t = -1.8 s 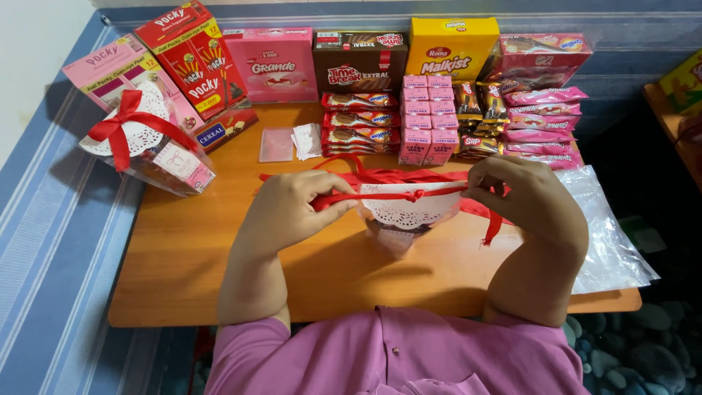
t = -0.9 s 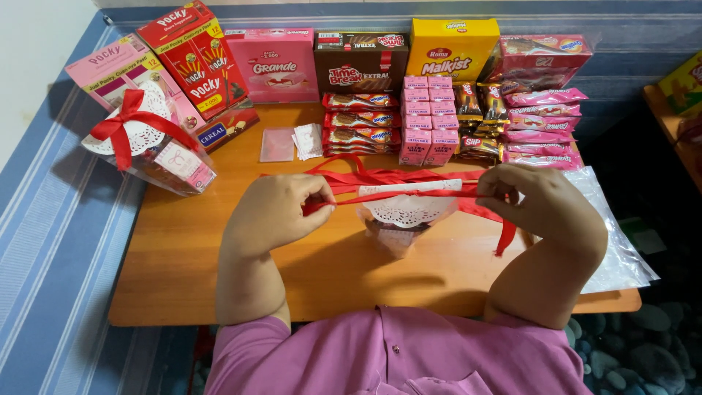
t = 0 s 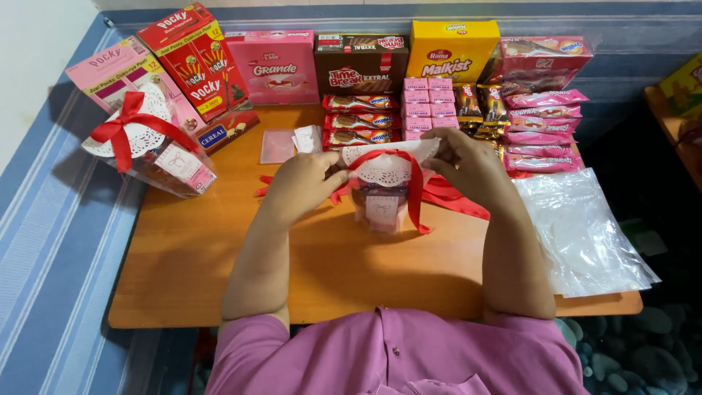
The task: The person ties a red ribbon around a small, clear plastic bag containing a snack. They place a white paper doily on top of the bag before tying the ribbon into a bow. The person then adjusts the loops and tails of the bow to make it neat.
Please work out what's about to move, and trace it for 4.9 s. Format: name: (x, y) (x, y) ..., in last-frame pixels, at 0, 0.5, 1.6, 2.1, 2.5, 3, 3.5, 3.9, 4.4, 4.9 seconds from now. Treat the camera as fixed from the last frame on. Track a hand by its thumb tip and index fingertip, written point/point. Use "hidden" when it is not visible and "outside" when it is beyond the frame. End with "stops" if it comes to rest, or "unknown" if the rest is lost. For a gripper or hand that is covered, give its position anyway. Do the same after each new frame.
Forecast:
red satin ribbon: (389, 153) (393, 164) (395, 165) (399, 171) (396, 164) (397, 158) (399, 158) (399, 160) (398, 152) (399, 154)
left hand: (346, 176)/(340, 176) (364, 215)/(374, 168) (378, 189)/(370, 176) (392, 190)/(381, 189) (383, 162)/(375, 174) (385, 161)/(387, 153) (389, 160)/(389, 152) (392, 167)/(390, 157) (389, 156)/(389, 143) (389, 157)/(392, 141)
right hand: (429, 163)/(429, 135) (424, 173)/(418, 162) (418, 183)/(418, 179) (418, 180)/(413, 182) (414, 170)/(410, 177) (413, 172)/(409, 167) (410, 173)/(411, 168) (408, 172)/(410, 166) (409, 163)/(406, 157) (409, 163)/(403, 163)

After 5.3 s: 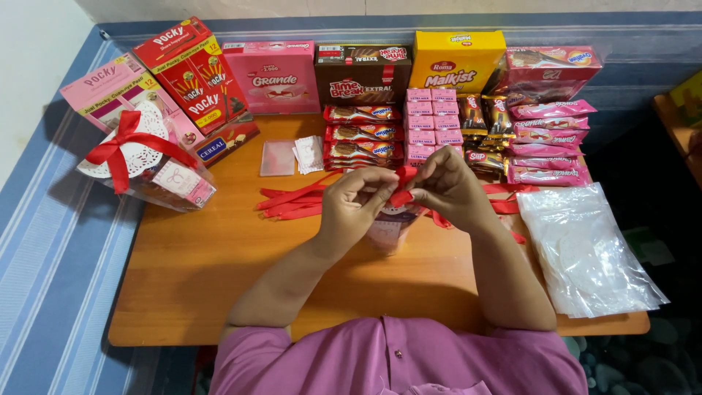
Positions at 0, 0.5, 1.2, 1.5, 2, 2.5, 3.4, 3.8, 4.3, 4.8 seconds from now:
left hand: (395, 183)/(394, 177) (394, 195)/(410, 180) (394, 182)/(394, 177) (392, 182)/(392, 177) (400, 193)/(399, 186) (397, 190)/(403, 189) (376, 189)/(386, 192) (373, 189)/(370, 192) (370, 194)/(370, 184) (365, 190)/(372, 192)
right hand: (414, 190)/(425, 171) (404, 191)/(408, 164) (402, 191)/(413, 180) (402, 192)/(396, 190) (402, 197)/(400, 195) (410, 181)/(399, 164) (425, 186)/(427, 166) (442, 189)/(437, 170) (447, 183)/(439, 167) (423, 195)/(432, 170)

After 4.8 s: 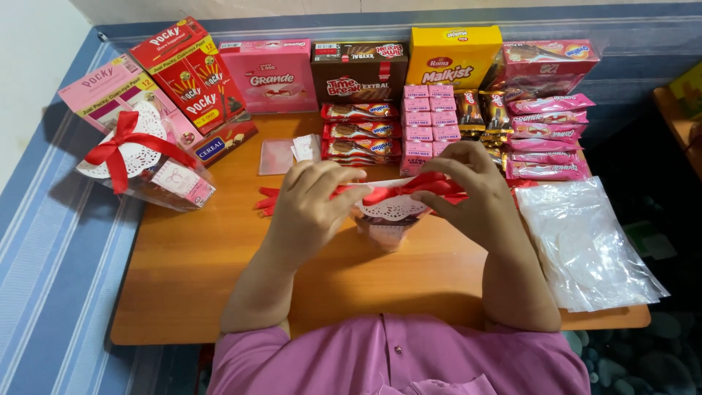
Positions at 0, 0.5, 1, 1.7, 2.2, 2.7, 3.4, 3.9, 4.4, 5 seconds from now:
left hand: (360, 187)/(366, 188) (385, 228)/(372, 232) (380, 208)/(380, 196) (379, 202)/(375, 182) (374, 192)/(372, 182) (362, 200)/(362, 159) (367, 189)/(370, 168) (361, 190)/(366, 169) (361, 195)/(362, 173) (381, 231)/(366, 219)
right hand: (418, 191)/(426, 166) (396, 194)/(401, 184) (414, 197)/(419, 180) (409, 214)/(413, 212) (431, 192)/(439, 178) (436, 184)/(444, 185) (389, 192)/(393, 186) (400, 190)/(399, 186) (430, 189)/(433, 170) (437, 191)/(439, 170)

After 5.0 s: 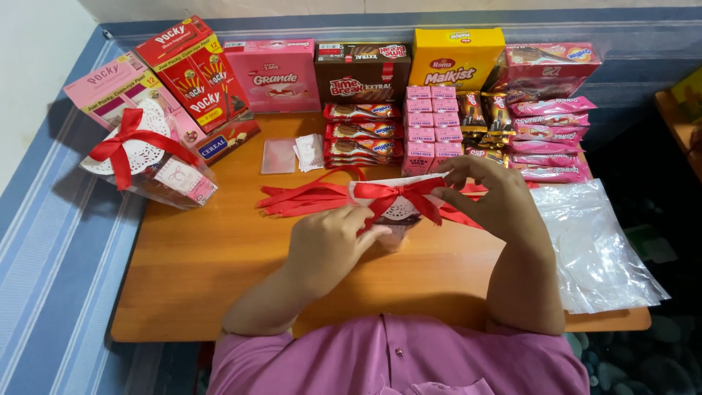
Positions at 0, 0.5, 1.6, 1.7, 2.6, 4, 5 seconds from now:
left hand: (383, 231)/(368, 219) (375, 216)/(369, 217) (365, 216)/(352, 214) (364, 218)/(345, 219) (349, 222)/(339, 226) (372, 189)/(365, 187) (388, 185)/(382, 181)
right hand: (439, 191)/(442, 171) (437, 178)/(436, 177) (432, 178)/(436, 167) (430, 178)/(434, 166) (431, 185)/(436, 169) (431, 208)/(444, 194) (407, 201)/(418, 192)

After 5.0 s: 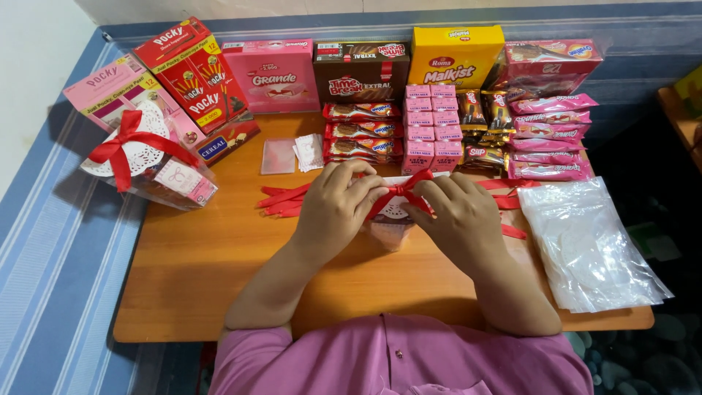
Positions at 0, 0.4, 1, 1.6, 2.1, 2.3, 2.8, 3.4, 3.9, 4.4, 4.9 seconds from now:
left hand: (387, 185)/(381, 181) (389, 183)/(378, 181) (388, 183)/(378, 180) (388, 182)/(378, 178) (389, 183)/(376, 178) (389, 184)/(375, 179) (384, 187)/(369, 177) (369, 191)/(364, 185) (371, 188)/(362, 184) stops
right hand: (406, 201)/(418, 191) (404, 195)/(414, 190) (420, 199)/(426, 185) (435, 197)/(422, 191) (415, 193)/(417, 187) (418, 190)/(426, 200) (421, 197)/(431, 210) (423, 216)/(430, 219) (439, 191)/(443, 176) (432, 181)/(439, 173) (432, 195)/(440, 171)

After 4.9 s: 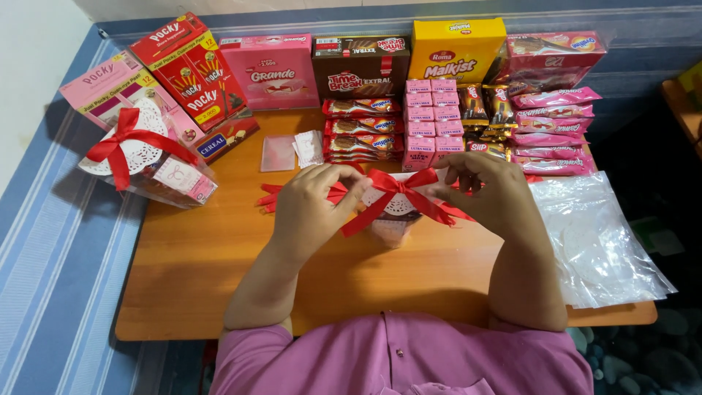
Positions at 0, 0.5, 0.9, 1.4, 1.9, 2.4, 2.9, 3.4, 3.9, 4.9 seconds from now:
left hand: (367, 180)/(358, 180) (376, 214)/(362, 211) (377, 212)/(369, 213) (380, 206)/(387, 202) (379, 205)/(387, 202) (405, 189)/(394, 175) (400, 183)/(400, 177) (400, 196)/(384, 166) (369, 187)/(365, 175) (382, 176)/(374, 178)

